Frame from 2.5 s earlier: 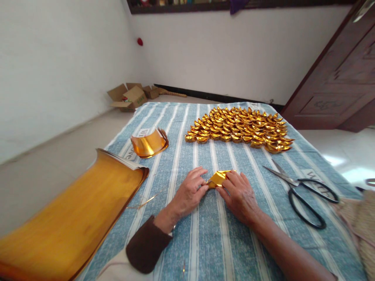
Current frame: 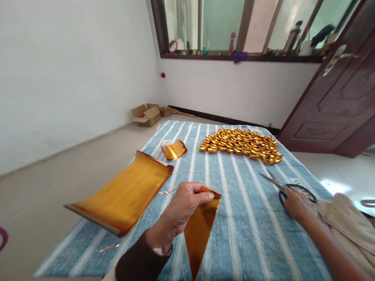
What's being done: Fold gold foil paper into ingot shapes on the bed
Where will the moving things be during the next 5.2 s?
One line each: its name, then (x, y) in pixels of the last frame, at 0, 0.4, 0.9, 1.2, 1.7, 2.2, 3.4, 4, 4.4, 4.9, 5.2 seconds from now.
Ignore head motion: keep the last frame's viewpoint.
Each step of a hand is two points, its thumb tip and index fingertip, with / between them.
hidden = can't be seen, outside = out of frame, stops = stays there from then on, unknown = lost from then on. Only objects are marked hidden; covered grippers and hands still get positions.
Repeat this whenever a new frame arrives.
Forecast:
small gold foil piece: (202, 226) (202, 225) (204, 222) (207, 221) (209, 223) stops
black-handled scissors: (287, 191) (288, 192) (284, 190) (283, 199) (265, 229) stops
left hand: (218, 198)/(218, 198) (217, 198)/(218, 198) (220, 198)/(220, 199) (222, 197)/(222, 200) (225, 201)/(224, 203) (225, 202)/(224, 204) (225, 203)/(224, 203) stops
right hand: (289, 198)/(281, 192) (289, 197)/(285, 187) (286, 196)/(280, 184) (274, 198)/(276, 190) (265, 240)/(249, 226) (265, 237)/(249, 229) (257, 240)/(250, 232) (257, 242)/(248, 231) stops

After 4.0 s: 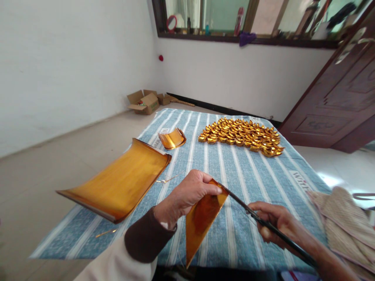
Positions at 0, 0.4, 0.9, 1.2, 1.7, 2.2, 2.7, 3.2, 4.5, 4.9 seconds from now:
small gold foil piece: (203, 215) (203, 215) (203, 215) (203, 215) (203, 215) (203, 215) (203, 215) (203, 214) (200, 169) (184, 140)
black-handled scissors: (263, 222) (264, 222) (263, 223) (263, 222) (262, 221) (262, 222) (261, 222) (260, 222) (304, 193) (304, 193)
left hand: (223, 194)/(221, 194) (223, 194)/(221, 194) (221, 195)/(220, 197) (221, 196)/(221, 197) (222, 196)/(223, 196) (221, 196)/(221, 198) (221, 195)/(221, 197) (222, 196)/(221, 197) (204, 153)/(201, 153) (184, 121)/(180, 123)
right hand: (254, 233)/(245, 221) (259, 234)/(246, 221) (254, 233)/(245, 221) (257, 233)/(246, 222) (252, 233)/(245, 221) (253, 234)/(244, 222) (251, 232)/(243, 222) (248, 232)/(244, 221) (221, 207)/(222, 195) (201, 217)/(201, 196)

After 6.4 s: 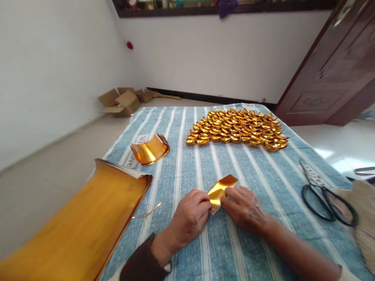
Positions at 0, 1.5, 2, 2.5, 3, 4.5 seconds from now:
left hand: (209, 206)/(214, 211) (205, 199)/(201, 207) (206, 199)/(202, 206) (206, 200)/(202, 206) (205, 200)/(202, 205) (229, 241)/(220, 215)
right hand: (224, 200)/(225, 207) (218, 198)/(219, 206) (218, 199)/(220, 206) (218, 198)/(220, 206) (217, 197)/(219, 204) (216, 203)/(211, 199)

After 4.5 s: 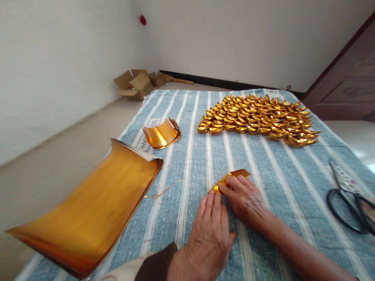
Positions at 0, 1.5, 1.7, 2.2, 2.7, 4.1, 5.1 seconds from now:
small gold foil piece: (226, 182) (227, 180) (230, 179) (230, 179) (230, 181) (226, 196) (225, 193)
left hand: (235, 231)/(228, 205) (236, 223)/(226, 194) (235, 222)/(226, 192) (232, 220)/(224, 190) (234, 217)/(227, 189) (218, 193)/(220, 197) (220, 190)/(217, 197)
right hand: (224, 193)/(220, 189) (231, 188)/(225, 190) (229, 193)/(226, 196) (233, 205)/(227, 200) (242, 179)/(238, 172) (239, 202)/(236, 213) (233, 197)/(230, 203)

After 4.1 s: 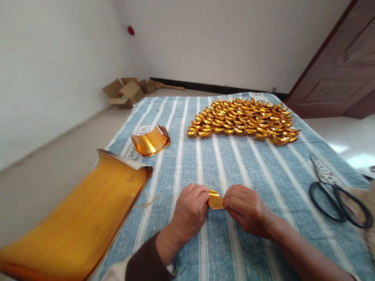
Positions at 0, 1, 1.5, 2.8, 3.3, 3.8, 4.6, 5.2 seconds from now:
small gold foil piece: (216, 200) (215, 196) (214, 196) (214, 197) (214, 197) (214, 197) (212, 197) (208, 198)
left hand: (208, 197)/(211, 201) (211, 194)/(209, 201) (210, 193)/(209, 201) (210, 193)/(209, 202) (210, 193)/(209, 202) (210, 193)/(209, 201) (205, 196)/(204, 205) (194, 190)/(197, 194)
right hand: (227, 205)/(226, 215) (223, 199)/(221, 206) (222, 203)/(219, 205) (224, 204)/(221, 206) (223, 205)/(219, 202) stops

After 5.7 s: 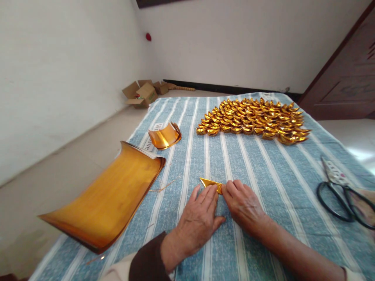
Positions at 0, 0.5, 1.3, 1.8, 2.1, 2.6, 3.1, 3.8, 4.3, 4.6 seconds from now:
left hand: (226, 216)/(221, 193) (222, 222)/(218, 194) (231, 220)/(223, 188) (234, 222)/(223, 189) (235, 220)/(225, 187) (233, 220)/(226, 189) (231, 219)/(224, 189) (227, 218)/(223, 188) (229, 223)/(224, 190) (228, 222)/(223, 189)
right hand: (227, 195)/(224, 196) (227, 195)/(224, 195) (226, 194)/(223, 194) (228, 196)/(222, 190) (228, 198)/(222, 189) (231, 204)/(223, 194) (230, 205)/(221, 193) (233, 206)/(221, 197) stops

